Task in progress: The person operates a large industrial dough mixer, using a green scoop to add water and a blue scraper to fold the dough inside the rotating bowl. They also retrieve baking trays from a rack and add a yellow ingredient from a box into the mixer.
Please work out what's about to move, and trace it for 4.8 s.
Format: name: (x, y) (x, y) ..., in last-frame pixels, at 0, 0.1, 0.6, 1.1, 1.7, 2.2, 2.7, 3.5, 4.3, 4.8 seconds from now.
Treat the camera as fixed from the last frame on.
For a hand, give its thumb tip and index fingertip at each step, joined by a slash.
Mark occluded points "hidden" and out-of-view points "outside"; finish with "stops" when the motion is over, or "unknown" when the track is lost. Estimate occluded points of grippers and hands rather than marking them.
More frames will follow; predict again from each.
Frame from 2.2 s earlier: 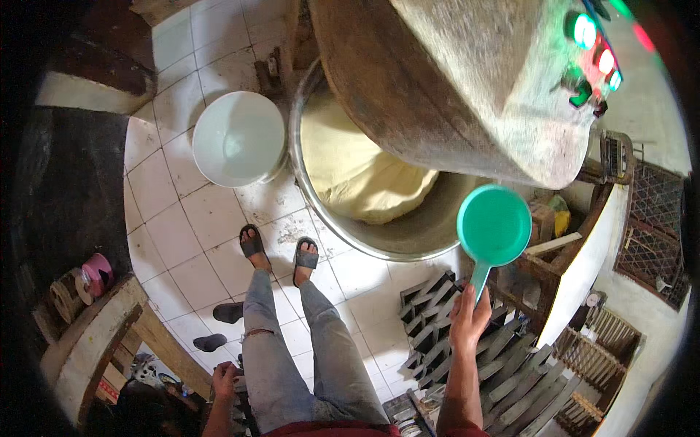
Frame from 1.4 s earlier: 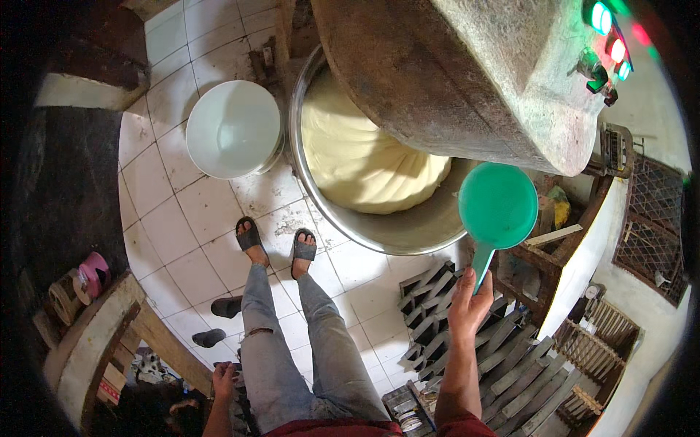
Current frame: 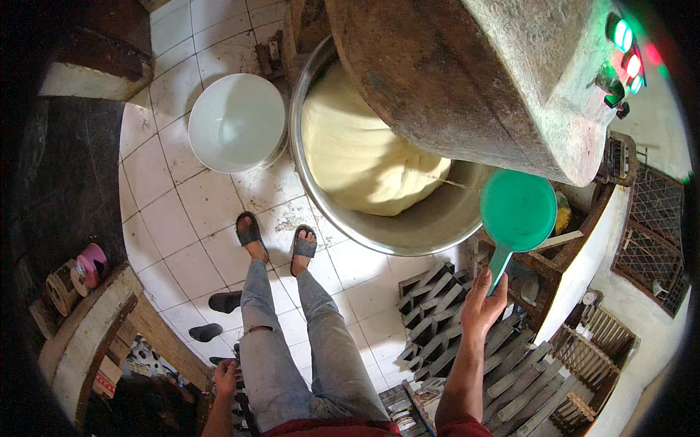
green plastic water scoop: (517, 213) (518, 214) (523, 213) (520, 212) (524, 212) (528, 214) (530, 215) (531, 217) (461, 246) (232, 128)
left hand: (234, 362)/(235, 363) (234, 362)/(236, 363) (236, 361)/(235, 361) (234, 359)/(235, 361) (234, 360)/(234, 360) (235, 361)/(236, 360) (236, 360)/(235, 359) (234, 357)/(235, 357) (189, 356)/(190, 356) (185, 357)/(187, 357)
right hand: (489, 272)/(484, 272) (490, 271)/(485, 271) (495, 268)/(490, 269) (492, 266)/(488, 267) (496, 265)/(491, 265) (499, 266)/(494, 266) (500, 266)/(496, 267) (500, 267)/(497, 267) (412, 315)/(402, 313) (233, 170)/(235, 176)

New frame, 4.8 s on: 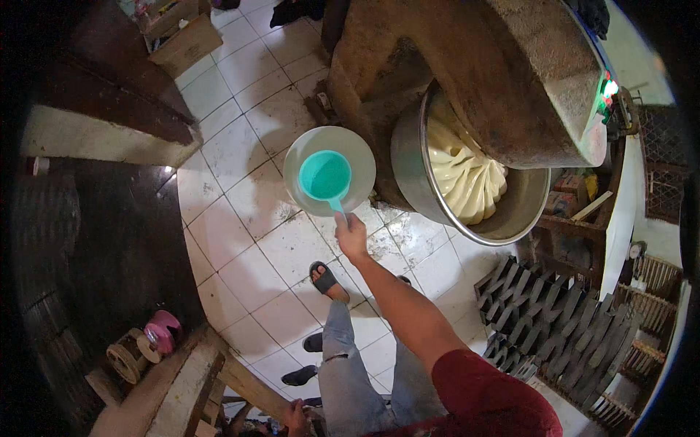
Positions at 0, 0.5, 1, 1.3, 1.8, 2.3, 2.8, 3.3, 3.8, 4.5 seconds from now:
green plastic water scoop: (325, 178) (343, 181) stops
blue dough scraper: (596, 49) (596, 49) (596, 49) (596, 49) (596, 49) (596, 49) (589, 48) (576, 216) (475, 192) (482, 155)
left hand: (297, 402)/(299, 401) (305, 395)/(303, 395) (416, 341)/(409, 335) (432, 326)/(425, 319) (391, 321)/(378, 319) (418, 274)/(404, 271) (465, 331)/(455, 332) (466, 342)/(461, 342) (487, 369)/(488, 367) (483, 365)/(483, 364)
right hand: (339, 215)/(337, 220) (362, 282)/(363, 276) (503, 356)/(503, 353) (504, 348)/(503, 345) (530, 293)/(528, 289) (582, 194)/(581, 178) (593, 89)/(592, 55) (587, 213)/(584, 209) (486, 194)/(476, 185) (500, 165)/(492, 153)

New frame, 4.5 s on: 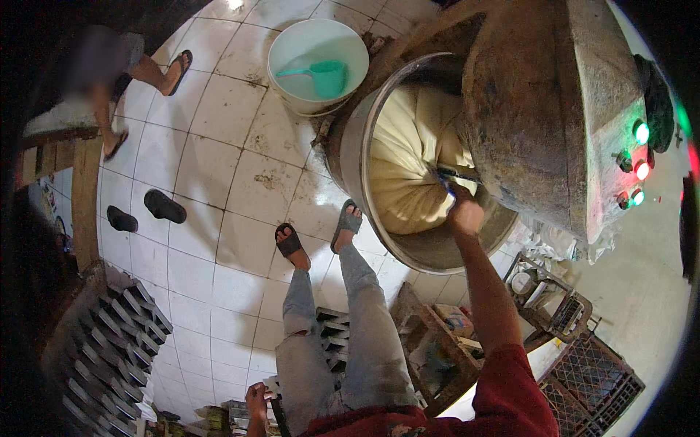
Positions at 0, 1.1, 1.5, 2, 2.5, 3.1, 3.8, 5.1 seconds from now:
blue dough scraper: (447, 185) (452, 209) (440, 221) (449, 191) (436, 184) (419, 210) (426, 187) (423, 185)
left hand: (261, 384)/(262, 383) (246, 382)/(246, 380) (248, 381)/(248, 380) (246, 378)/(246, 378) (241, 375)/(241, 374) (244, 376)/(244, 374) (246, 372)/(246, 372) (252, 370)/(251, 370)
right hand: (455, 209)/(458, 194) (456, 223)/(455, 206) (447, 232)/(446, 213) (460, 209)/(458, 193) (448, 206)/(444, 191) (434, 231)/(433, 210) (431, 208)/(430, 192) (436, 214)/(435, 199)

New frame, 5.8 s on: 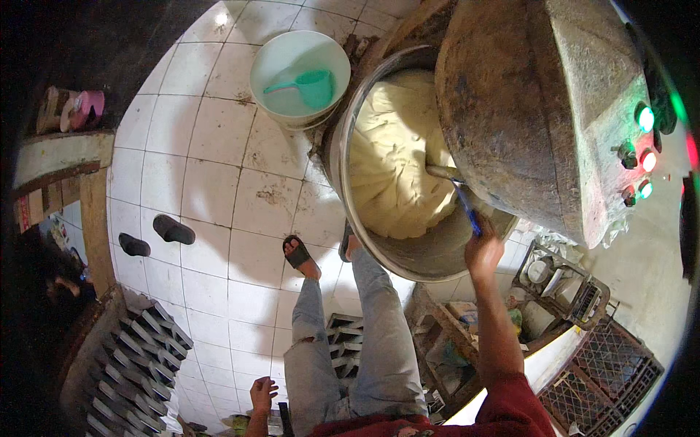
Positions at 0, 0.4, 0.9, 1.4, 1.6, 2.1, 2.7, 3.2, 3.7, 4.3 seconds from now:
blue dough scraper: (467, 208) (456, 223) (472, 219) (464, 201) (411, 199) (411, 210) (443, 236) (453, 242) (463, 239) (466, 203)
right hand: (470, 227)/(469, 208) (466, 234)/(462, 216) (467, 232)/(463, 210) (466, 219)/(466, 205) (432, 226)/(428, 211) (436, 230)/(429, 214) (459, 246)/(452, 228) (463, 251)/(458, 232) (470, 249)/(465, 227) (474, 219)/(473, 213)

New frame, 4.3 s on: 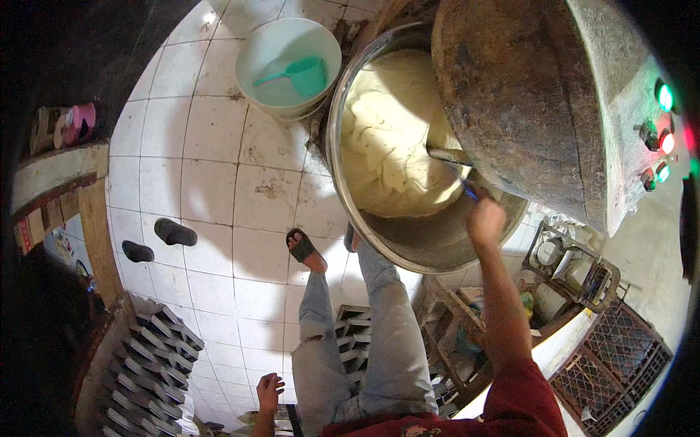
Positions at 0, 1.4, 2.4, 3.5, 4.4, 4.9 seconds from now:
blue dough scraper: (467, 187) (459, 182) (450, 171) (411, 152) (459, 179) (463, 180)
right hand: (477, 203)/(476, 196) (472, 203)/(474, 199) (467, 204)/(462, 188) (424, 184)/(424, 178) (463, 203)/(465, 195) (466, 202)/(468, 203)

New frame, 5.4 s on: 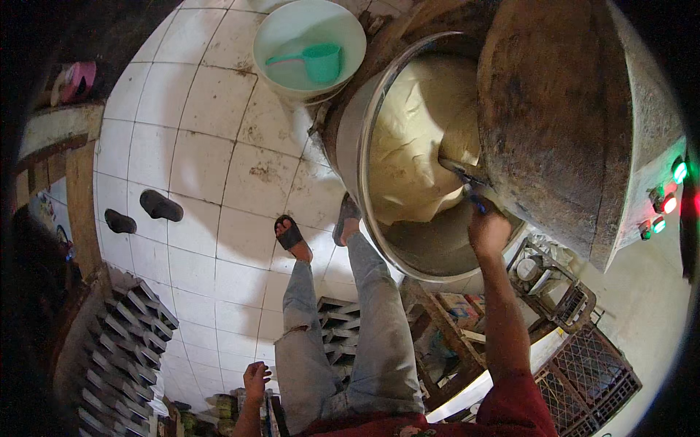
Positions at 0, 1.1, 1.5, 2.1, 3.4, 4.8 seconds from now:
blue dough scraper: (472, 194) (429, 173) (461, 183) (417, 189) (476, 204) (466, 226)
right hand: (473, 214)/(474, 203) (437, 204)/(439, 194) (460, 209)/(466, 204) (436, 217)/(434, 206) (472, 230)/(475, 223) (468, 233)/(470, 230)

